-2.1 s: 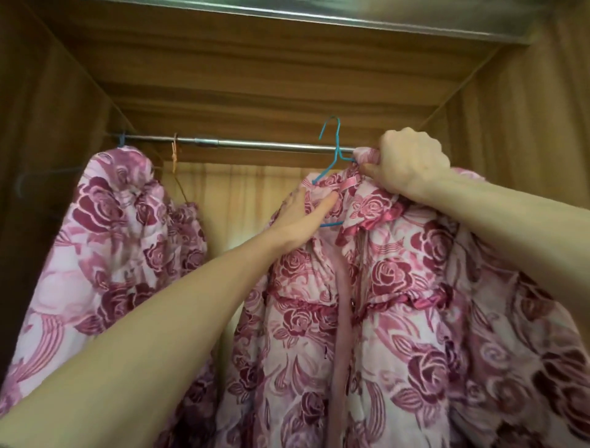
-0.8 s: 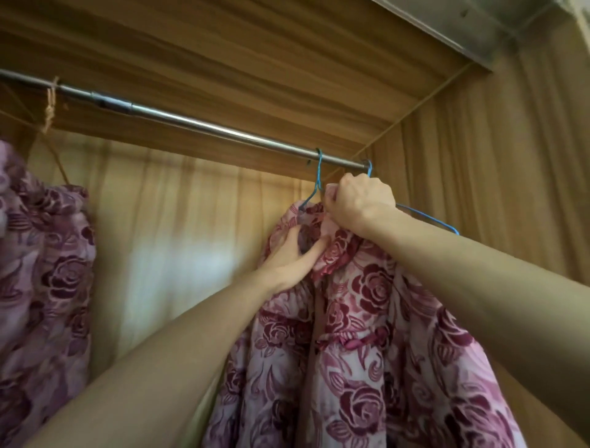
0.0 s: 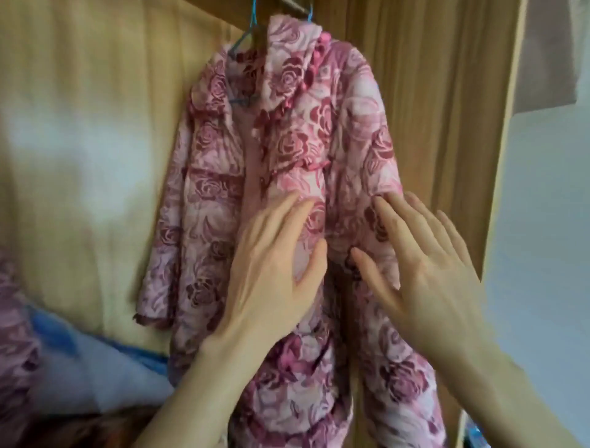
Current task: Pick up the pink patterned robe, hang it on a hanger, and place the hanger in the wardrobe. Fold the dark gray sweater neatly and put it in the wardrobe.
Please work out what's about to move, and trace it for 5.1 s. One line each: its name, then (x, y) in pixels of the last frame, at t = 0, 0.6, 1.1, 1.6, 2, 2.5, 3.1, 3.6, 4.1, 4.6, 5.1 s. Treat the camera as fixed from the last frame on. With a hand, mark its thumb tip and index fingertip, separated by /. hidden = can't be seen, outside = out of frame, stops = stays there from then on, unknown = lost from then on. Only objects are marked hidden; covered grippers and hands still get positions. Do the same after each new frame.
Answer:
left hand: (318, 240)/(309, 199) outside/(452, 413) outside outside outside outside outside unknown
right hand: (361, 251)/(384, 203) outside outside outside outside outside unknown

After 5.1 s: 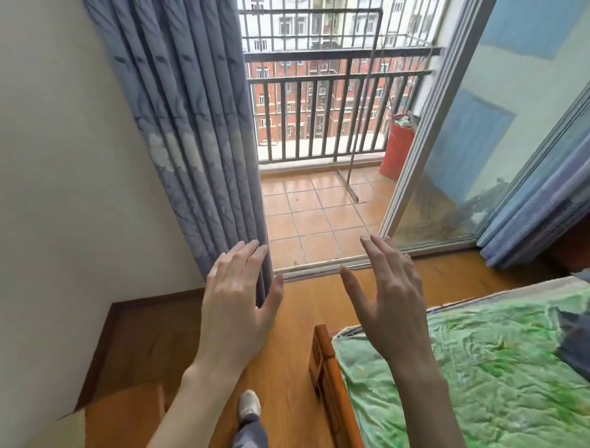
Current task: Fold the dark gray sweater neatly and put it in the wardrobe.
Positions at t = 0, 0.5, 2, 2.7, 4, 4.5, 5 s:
dark gray knit sweater: (576, 344) (576, 344) (576, 344) (576, 344) (576, 344) outside outside
left hand: (279, 274)/(264, 246) (310, 165)/(307, 151) (558, 153)/(569, 149) outside outside outside outside
right hand: (346, 270)/(363, 238) (346, 163)/(367, 153) (570, 176)/outside outside outside outside outside

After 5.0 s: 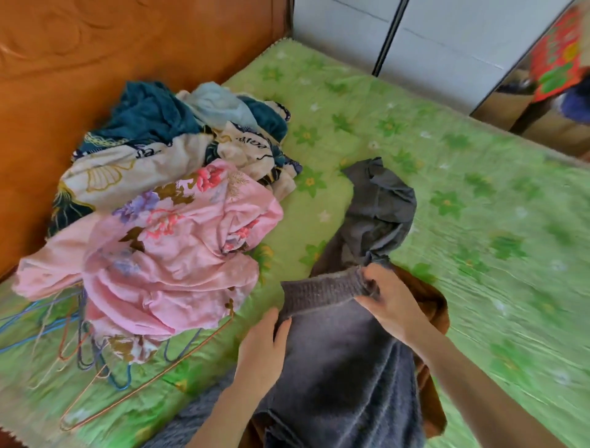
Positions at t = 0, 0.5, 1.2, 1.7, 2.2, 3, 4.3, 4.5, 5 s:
dark gray knit sweater: (341, 374) outside hidden hidden hidden hidden hidden hidden hidden
left hand: (286, 317)/(281, 314) (524, 389)/(528, 393) unknown
right hand: (357, 297)/(362, 288) outside unknown

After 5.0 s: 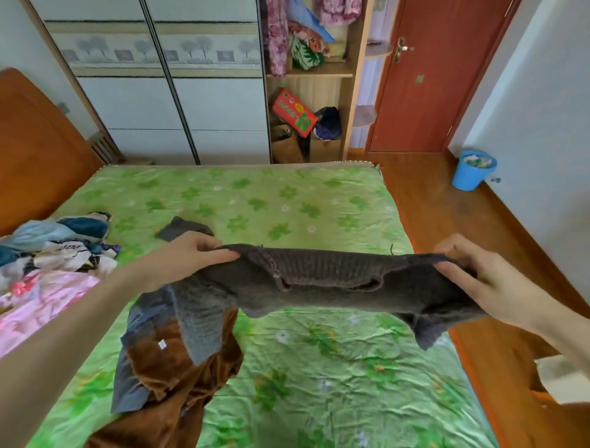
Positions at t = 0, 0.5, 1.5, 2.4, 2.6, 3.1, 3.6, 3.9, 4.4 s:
dark gray knit sweater: (327, 294) (318, 344) (313, 339) (313, 339) (313, 339) (314, 332) stops
left hand: (239, 253)/(224, 272) (251, 258)/(226, 268) (292, 294)/(288, 283) (314, 305)/(307, 291) (346, 314)/(342, 299) (364, 320)/(363, 303) (378, 321)/(381, 305) (381, 318)/(381, 301) (385, 318)/(376, 301)
right hand: (438, 263)/(429, 261) (393, 257)/(393, 260) (321, 294)/(323, 282) (340, 301)/(340, 290) (376, 323)/(381, 319) (405, 313)/(409, 318) (431, 337)/(433, 344) (452, 339)/(453, 343) (472, 352)/(474, 357)

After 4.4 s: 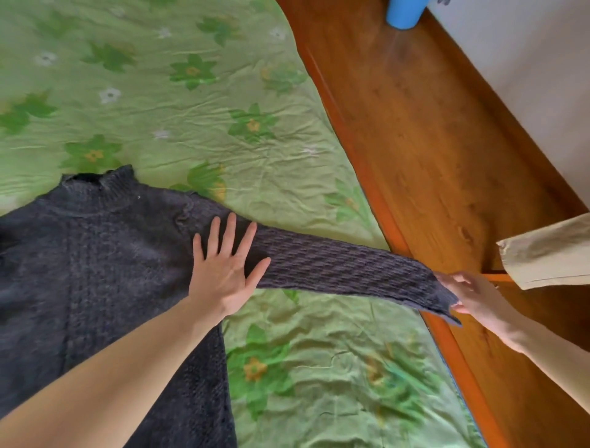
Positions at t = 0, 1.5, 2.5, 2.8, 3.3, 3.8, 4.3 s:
dark gray knit sweater: (97, 323) (100, 339) (130, 347) (128, 351) outside outside outside
left hand: (264, 255)/(250, 221) outside outside outside outside outside outside
right hand: (436, 277)/(438, 284) (233, 273)/(233, 214) (157, 271)/(171, 228) (136, 283)/(125, 245) outside outside outside

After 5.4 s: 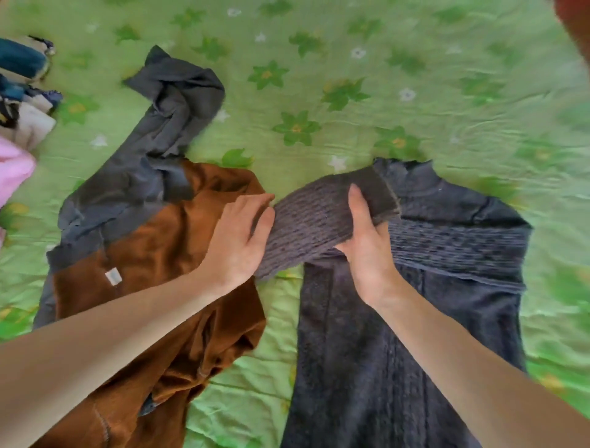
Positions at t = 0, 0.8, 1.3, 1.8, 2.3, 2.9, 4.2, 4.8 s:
dark gray knit sweater: (406, 323) (405, 302) (400, 296) (400, 292) (406, 315) (409, 334) (423, 401) outside
left hand: (268, 211)/(271, 202) (349, 208)/(328, 206) (355, 230)/(348, 202) (341, 192)/(345, 186) (334, 225)/(350, 200) (393, 281)/(391, 243) outside outside
right hand: (346, 191)/(349, 190) (502, 247)/(508, 243) (461, 256)/(468, 227) (442, 194)/(443, 179) (484, 253)/(472, 234) (452, 264)/(458, 232) outside outside

